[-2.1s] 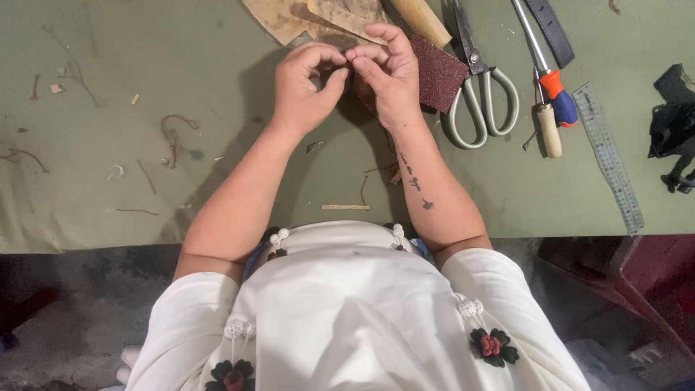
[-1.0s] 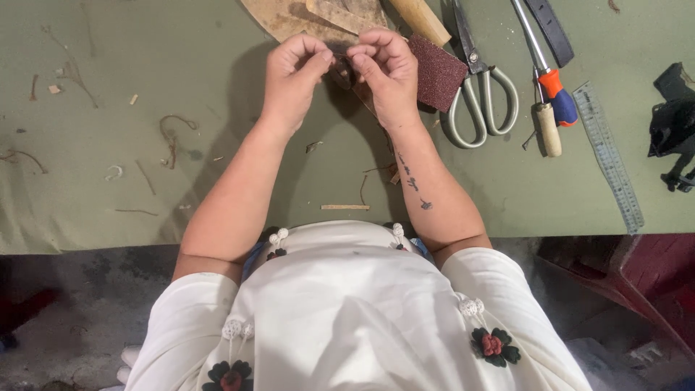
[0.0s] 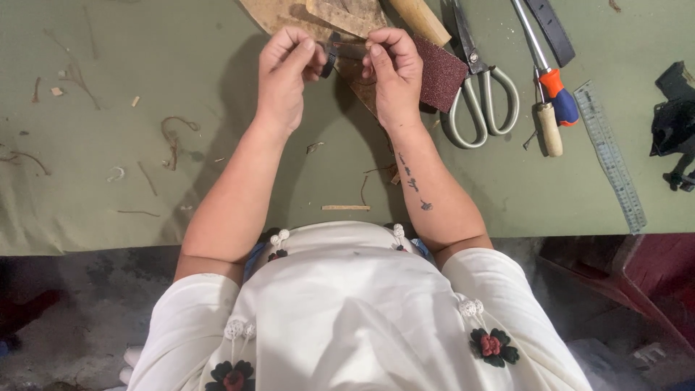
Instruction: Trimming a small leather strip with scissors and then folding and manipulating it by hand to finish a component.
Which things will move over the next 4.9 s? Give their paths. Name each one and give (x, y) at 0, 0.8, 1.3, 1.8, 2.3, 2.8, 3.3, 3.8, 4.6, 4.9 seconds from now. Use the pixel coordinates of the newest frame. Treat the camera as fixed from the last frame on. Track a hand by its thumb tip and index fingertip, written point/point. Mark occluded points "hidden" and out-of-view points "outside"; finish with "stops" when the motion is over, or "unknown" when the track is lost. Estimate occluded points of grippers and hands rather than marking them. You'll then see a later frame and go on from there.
black leather loop: (329, 61) (330, 55) (352, 55) (346, 65) hidden hidden hidden (320, 35) (289, 6) (282, 2)
left hand: (312, 42)/(310, 54) (309, 42)/(305, 54) (325, 54)/(319, 69) (328, 56)/(322, 70) (343, 64)/(346, 66) (348, 74)/(348, 52) (329, 72)/(350, 59) (321, 50)/(329, 44) (281, 19)/(285, 20) (265, 11)/(271, 19)
right hand: (372, 45)/(371, 39) (382, 48)/(379, 50) (382, 44)/(385, 46) (364, 48)/(366, 65) (338, 72)/(342, 77) (350, 60)/(347, 61) (361, 61)/(360, 62) (345, 73)/(344, 68) (493, 109)/(492, 92) (472, 125)/(493, 90)

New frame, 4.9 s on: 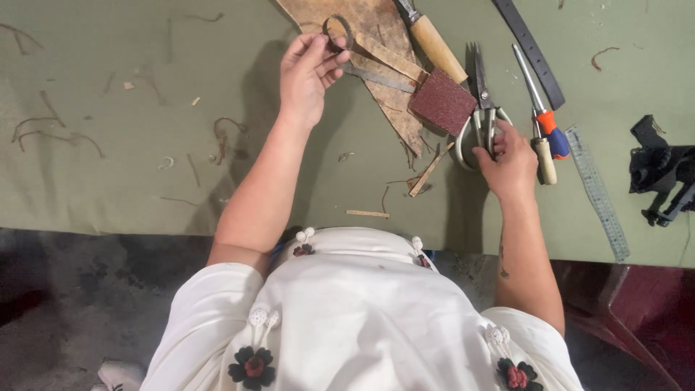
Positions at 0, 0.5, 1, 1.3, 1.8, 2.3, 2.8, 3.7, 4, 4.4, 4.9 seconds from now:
large metal scissors: (484, 109) (538, 153) (372, 152) (367, 147) (371, 139) (373, 141) (374, 137) (391, 131) (379, 135) (375, 138) (368, 140)
black leather loop: (338, 33) (346, 39) (349, 52) (343, 57) (348, 64) (351, 62) (349, 65) (346, 70) (338, 62) (345, 73) (357, 71)
left hand: (323, 38)/(327, 44) (336, 43)/(338, 49) (335, 47)/(335, 52) (336, 46)/(338, 53) (342, 48)/(345, 53) (347, 50)/(348, 56) (349, 52)/(350, 59) (343, 52)/(344, 51) (334, 46)/(335, 45) (342, 46)/(344, 51) (343, 48)/(340, 59)
right hand: (478, 151)/(497, 123) (499, 184)/(514, 164) (389, 176)/(352, 160) (390, 163)/(352, 167) (395, 155)/(355, 160) (387, 151)/(357, 160) (386, 141)/(358, 159) (391, 142)/(369, 150) (381, 149)/(360, 155) (378, 150)/(357, 159) (392, 151)/(352, 162)

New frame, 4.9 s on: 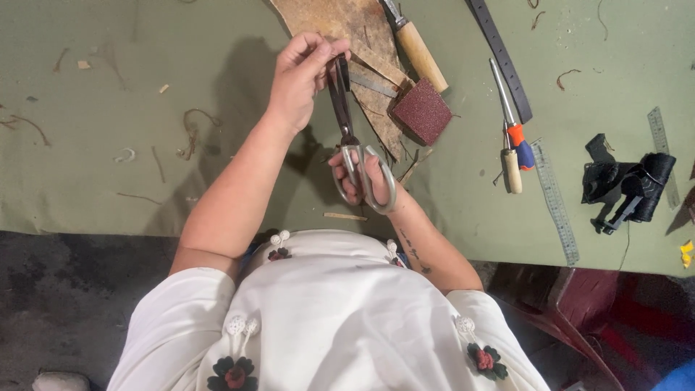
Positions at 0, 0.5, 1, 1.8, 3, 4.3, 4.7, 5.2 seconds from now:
large metal scissors: (350, 142) (354, 150) (362, 143) (357, 127) (378, 113) (406, 91) stops
black leather loop: (343, 72) (344, 69) (344, 68) (359, 82) (348, 71) (375, 83) (375, 84) (369, 86)
left hand: (329, 47)/(327, 58) (311, 40)/(329, 40) (336, 53)/(329, 65) (347, 63)/(342, 70) (333, 49)/(337, 48) (350, 75)/(354, 66) (367, 93)/(368, 85) (359, 93)/(355, 96)
right hand: (375, 156)/(333, 163) (379, 169)/(338, 172) (393, 157)/(346, 170) (392, 141)/(341, 159) (403, 140)/(353, 137) (368, 100)/(382, 87) stops

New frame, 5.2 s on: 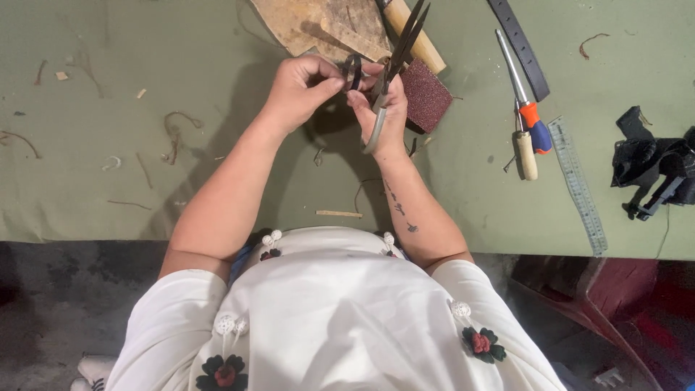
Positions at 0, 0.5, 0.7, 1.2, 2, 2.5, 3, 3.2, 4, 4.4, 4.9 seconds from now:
large metal scissors: (389, 78) (391, 77) (389, 78) (377, 84) (330, 119) (327, 121) (333, 118) (338, 114) stops
black leather loop: (353, 73) (353, 71) (353, 71) (322, 29) (299, 5) outside (311, 19) (324, 33) (345, 53) (350, 49) (349, 47)
left hand: (342, 81)/(339, 85) (342, 84)/(336, 88) (337, 77)/(333, 83) (306, 43)/(299, 52) (282, 27)/(274, 35) (277, 23)/(271, 34) (301, 40)/(292, 45) (313, 50)/(307, 57) (327, 73)/(321, 76) stops
right hand: (350, 92)/(364, 70) (351, 90)/(366, 71) (350, 91)/(364, 70) (354, 108)/(358, 80) (361, 146)/(313, 144) (358, 152)/(313, 150) (362, 144)/(317, 144) (367, 139)/(321, 140) (369, 151)/(323, 137) (370, 150)/(329, 141) (370, 154)/(324, 137)

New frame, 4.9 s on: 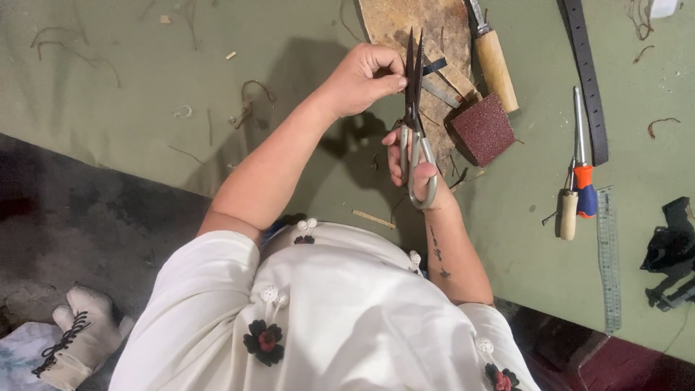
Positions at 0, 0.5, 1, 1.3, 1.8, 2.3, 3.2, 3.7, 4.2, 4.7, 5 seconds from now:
large metal scissors: (413, 124) (414, 125) (414, 124) (415, 124) (484, 117) (542, 150) stops
black leather loop: (432, 67) (430, 62) (424, 56) (428, 69) (394, 26) (419, 36) (463, 53) stops
thin grey-black leather strip: (437, 92) (437, 92) (437, 92) (437, 92) (437, 92) (437, 92) (437, 92) (438, 94) (440, 99) (459, 105) (470, 100)
left hand: (408, 81)/(396, 88) (404, 72)/(397, 75) (406, 75)/(397, 80) (405, 84)/(393, 87) (384, 29)/(383, 37) (381, 36)/(383, 28) (409, 88)/(428, 73) (411, 94)/(422, 75) (404, 93)/(418, 79) (431, 106)/(439, 101) (420, 103)/(419, 98)
right hand: (434, 172)/(385, 144) (435, 174)/(378, 133) (440, 176)/(381, 139) (438, 178)/(387, 147) (472, 166)/(438, 120) (509, 152)/(512, 148) (498, 129)/(507, 117) (453, 119)/(458, 110) (453, 111)/(458, 103) (450, 98)/(448, 100) (476, 99)/(480, 94)

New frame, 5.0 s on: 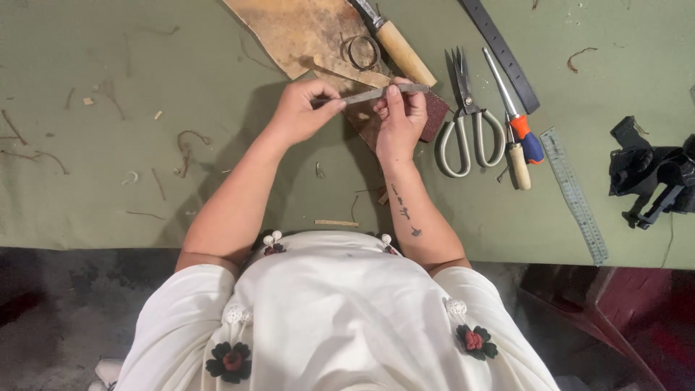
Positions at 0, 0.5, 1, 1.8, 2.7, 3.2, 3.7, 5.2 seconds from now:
thin grey-black leather strip: (371, 95) (350, 104) (360, 103) (341, 106) (341, 109) (337, 111) (335, 111) (348, 116)
left hand: (340, 106)/(339, 103) (316, 97)/(307, 106) (339, 100)/(338, 102) (335, 102)/(335, 106) (331, 107)/(342, 105) (340, 111)/(342, 107) (338, 110)/(338, 109) (347, 106)/(343, 114)
right hand: (393, 87)/(396, 81) (364, 97)/(364, 92) (385, 91)/(380, 91) (352, 108)/(347, 102) (345, 112)/(346, 101) (348, 110)/(346, 110) (347, 109)/(347, 106) (229, 142)/(231, 142)

